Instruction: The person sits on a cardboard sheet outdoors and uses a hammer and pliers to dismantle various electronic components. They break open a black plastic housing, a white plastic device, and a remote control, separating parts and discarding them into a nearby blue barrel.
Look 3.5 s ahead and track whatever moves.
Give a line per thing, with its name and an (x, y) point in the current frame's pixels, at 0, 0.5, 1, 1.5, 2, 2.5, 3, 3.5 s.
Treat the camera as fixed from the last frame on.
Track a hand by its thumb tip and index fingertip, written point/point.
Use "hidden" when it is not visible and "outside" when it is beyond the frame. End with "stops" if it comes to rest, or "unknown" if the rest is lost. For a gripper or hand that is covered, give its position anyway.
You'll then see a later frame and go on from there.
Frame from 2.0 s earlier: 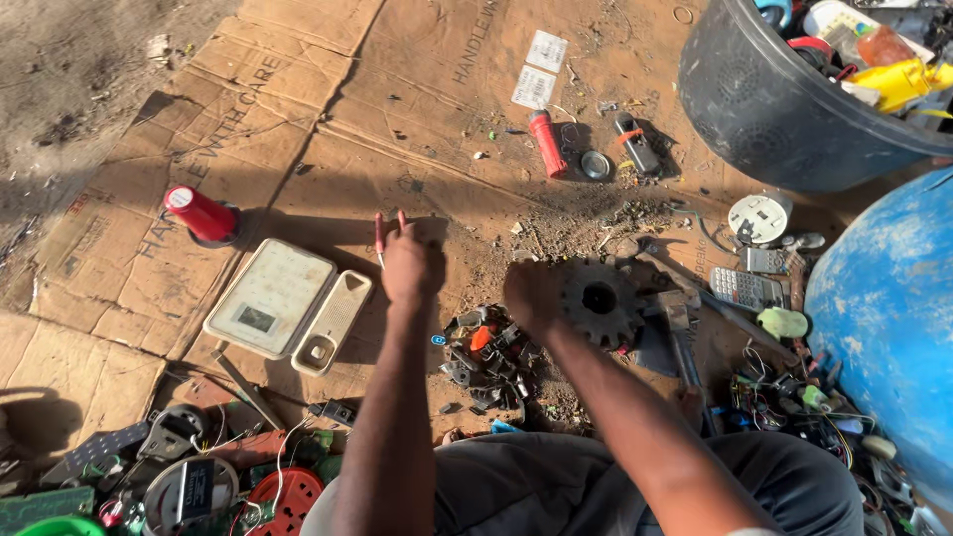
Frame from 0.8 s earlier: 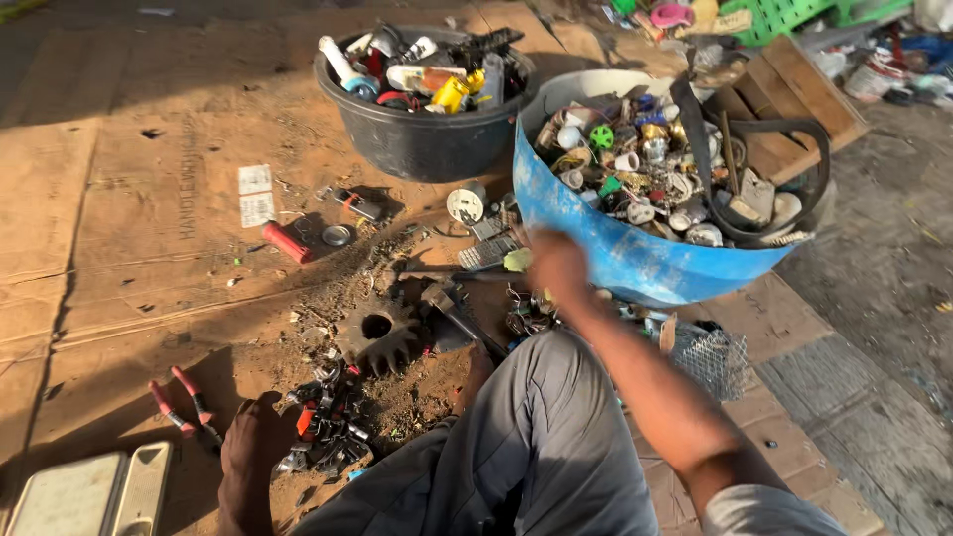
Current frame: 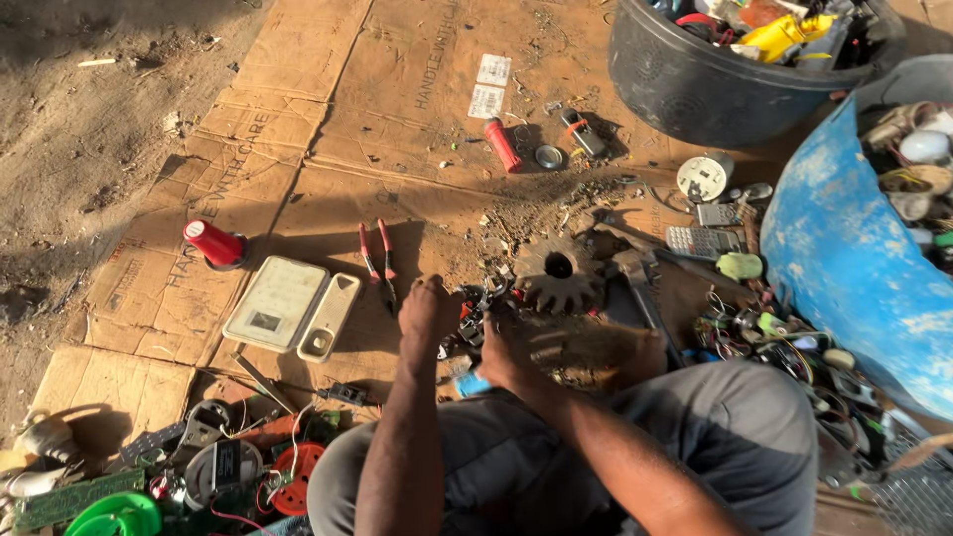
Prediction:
bunch of broken plastic scraps: (474, 328) (464, 321) (466, 337) (490, 340) (744, 15) hidden hidden hidden
left hand: (457, 299)/(441, 289) (444, 325)/(405, 294) (465, 360)/(434, 316) (483, 336)/(487, 329) (679, 7)/outside (485, 298)/(490, 291) (515, 301)/(512, 305) (503, 289)/(503, 284)
right hand: (482, 367)/(495, 310) (497, 278)/(479, 279) (485, 324)/(466, 288) (505, 320)/(506, 311) (770, 59)/(744, 60) (706, 123)/(713, 113) (745, 41)/(751, 35) (604, 212)/(607, 200)

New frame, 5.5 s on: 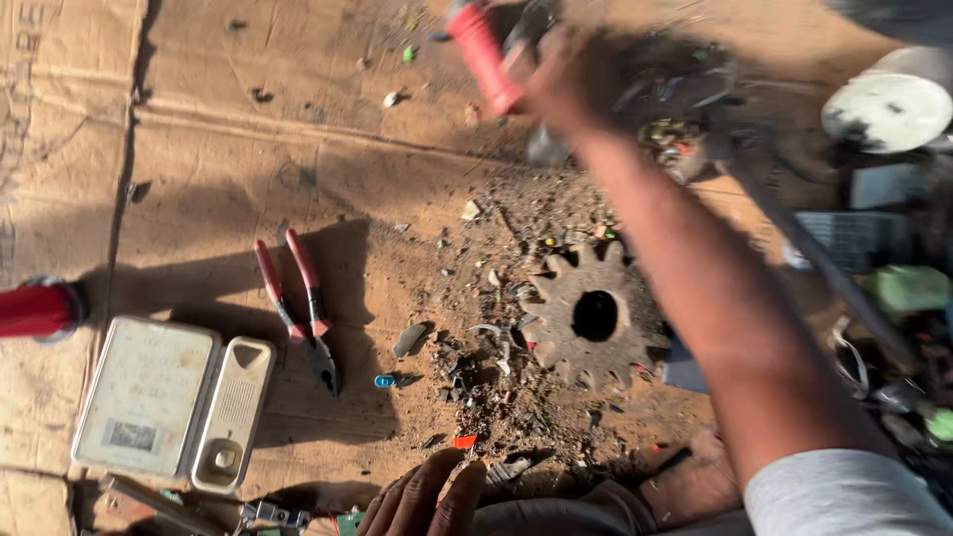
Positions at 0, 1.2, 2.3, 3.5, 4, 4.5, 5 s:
black phone with orange band: (533, 33) (431, 413) stops
round metal cap: (546, 144) (557, 377) hidden hidden hidden hidden hidden
slim red flashlight: (484, 57) (359, 151) stops
left hand: (479, 507)/(460, 451) (438, 475)/(407, 428) (520, 450)/(492, 427) outside outside outside outside
right hand: (519, 12)/(549, 0) (599, 382)/(602, 390) (806, 476)/(804, 440) (481, 511)/(441, 495) (456, 422)/(429, 418) (406, 465)/(388, 448) (461, 368)/(458, 354)

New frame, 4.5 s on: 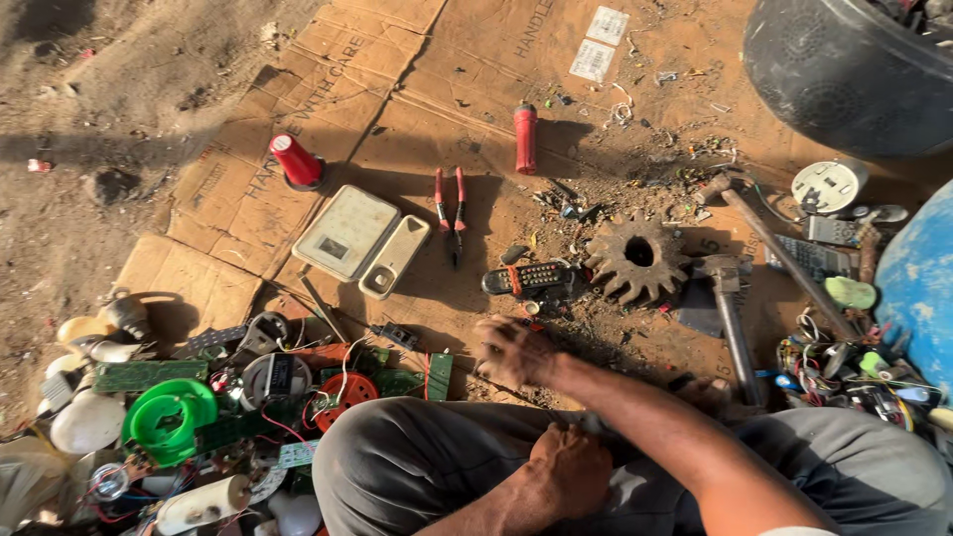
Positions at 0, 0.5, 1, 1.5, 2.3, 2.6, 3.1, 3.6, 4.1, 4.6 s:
black phone with orange band: (527, 278) (527, 278) (521, 267) (524, 260) (511, 268) (499, 240) (460, 203) (458, 224) stops
left hand: (602, 486)/(589, 469) (581, 451)/(569, 443) (500, 283)/(497, 266) (501, 276)/(492, 277) (513, 276)/(522, 251) (488, 261)/(485, 230) (468, 230)/(451, 212) (514, 297)/(505, 267) (513, 308)/(519, 299) (492, 285)/(494, 280)
right hand: (485, 370)/(477, 348) (551, 292)/(550, 285) (541, 300)/(546, 283) (549, 280)/(549, 274) (651, 308)/(664, 302) (537, 224)/(547, 203) (524, 263)/(533, 241) (528, 237)/(568, 210) (524, 328)/(511, 302) (491, 361)/(502, 308)

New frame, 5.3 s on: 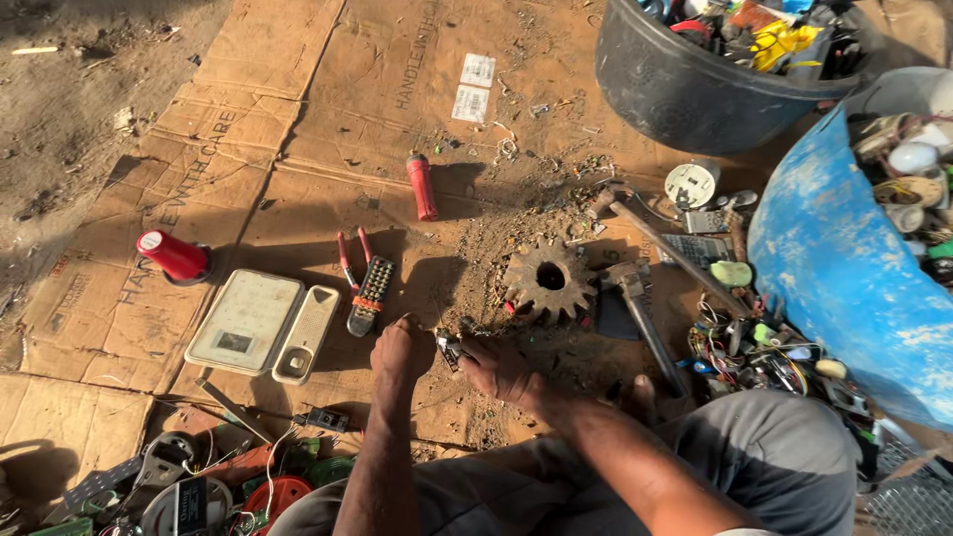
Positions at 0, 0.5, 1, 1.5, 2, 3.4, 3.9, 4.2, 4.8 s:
grey-blue calculator: (697, 250) (697, 250) (697, 250) (697, 250) (697, 250) (697, 250) (697, 250) (689, 239) (456, 327)
long claw hammer: (663, 246) (663, 246) (663, 246) (663, 246) (663, 246) (663, 246) (663, 246) (662, 247) (652, 270)
left hand: (423, 336)/(421, 325) (424, 320)/(415, 309) (429, 334)/(419, 324) (432, 317)/(421, 306) (447, 342)/(440, 348) (458, 340)/(443, 324) (473, 366)/(457, 334) (475, 369)/(460, 337) (431, 333)/(410, 311)
right hand: (466, 367)/(464, 357) (591, 161)/(608, 145) (453, 346)/(456, 309) (461, 390)/(470, 364) (614, 143)/(664, 97) (703, 40)/(745, 28) (713, 267)/(691, 231) (706, 247)/(701, 226) (692, 169)/(731, 166)

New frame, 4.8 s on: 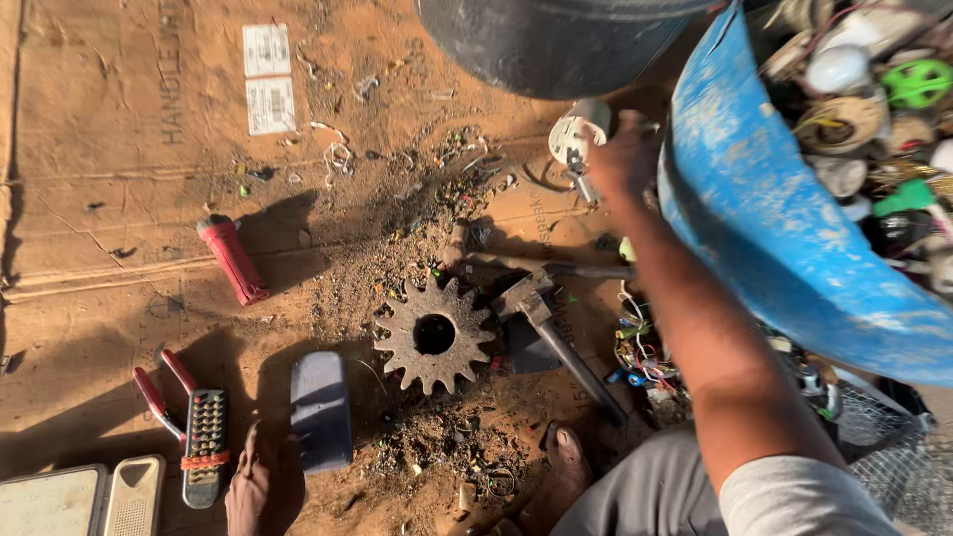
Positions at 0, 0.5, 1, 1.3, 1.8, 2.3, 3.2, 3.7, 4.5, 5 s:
white cylindrical plastic device: (578, 134) (558, 143) (323, 231) (240, 395) stops
grey remote control: (599, 187) (586, 194) (442, 201) (442, 201) (354, 274) (357, 456) (427, 367) (390, 410) (430, 366) (416, 379)
small black and silver device: hidden hidden (354, 184) (313, 330) stops
left hand: (303, 443)/(268, 417) (319, 432)/(288, 418) (334, 442)/(305, 426) (330, 442)/(305, 425) (324, 433)/(297, 415) (334, 413)/(351, 401) (314, 420)/(292, 399) (398, 451)/(399, 430) (312, 436)/(257, 415) (375, 435)/(371, 413)
right hand: (578, 127)/(624, 110) (550, 121)/(581, 140) (332, 265)/(330, 198) (330, 304)/(323, 252) (412, 279)/(405, 280) (412, 475)/(384, 438) (453, 398)/(466, 395) (428, 466)/(459, 441) (481, 396)/(491, 386) (449, 417)/(466, 402)

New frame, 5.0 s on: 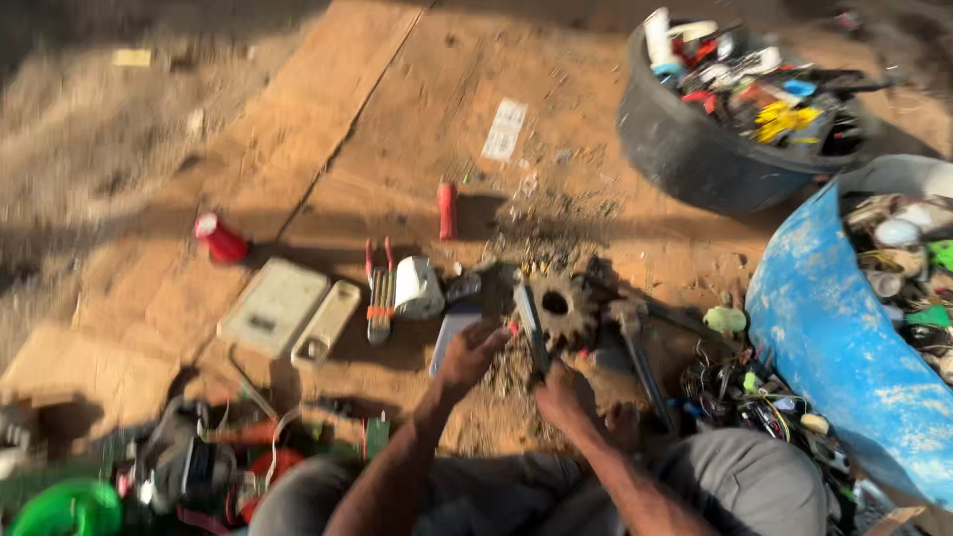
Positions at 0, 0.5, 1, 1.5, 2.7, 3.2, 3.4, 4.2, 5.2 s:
grey remote control: (530, 328) (501, 334) (488, 331) (521, 348) (499, 332) (501, 346) (506, 360) (452, 346) (508, 330)
long brown circuit board: hidden hidden hidden (488, 401) (487, 382) (504, 375) (498, 387) (494, 325) hidden
left hand: (505, 329)/(499, 326) (506, 333)/(500, 347) (495, 326)/(488, 340) (514, 343)/(511, 377) (491, 328)/(494, 352) (491, 336)/(498, 343) (508, 346)/(513, 355) (463, 331)/(458, 336) (477, 335)/(483, 321)
right hand: (535, 377)/(550, 374) (517, 371)/(513, 388) (528, 368)/(544, 369) (514, 366)/(523, 318) (505, 372)/(524, 343) (519, 373)/(531, 358) (516, 390)/(525, 377) (541, 325)/(527, 318) (497, 357)/(491, 339)

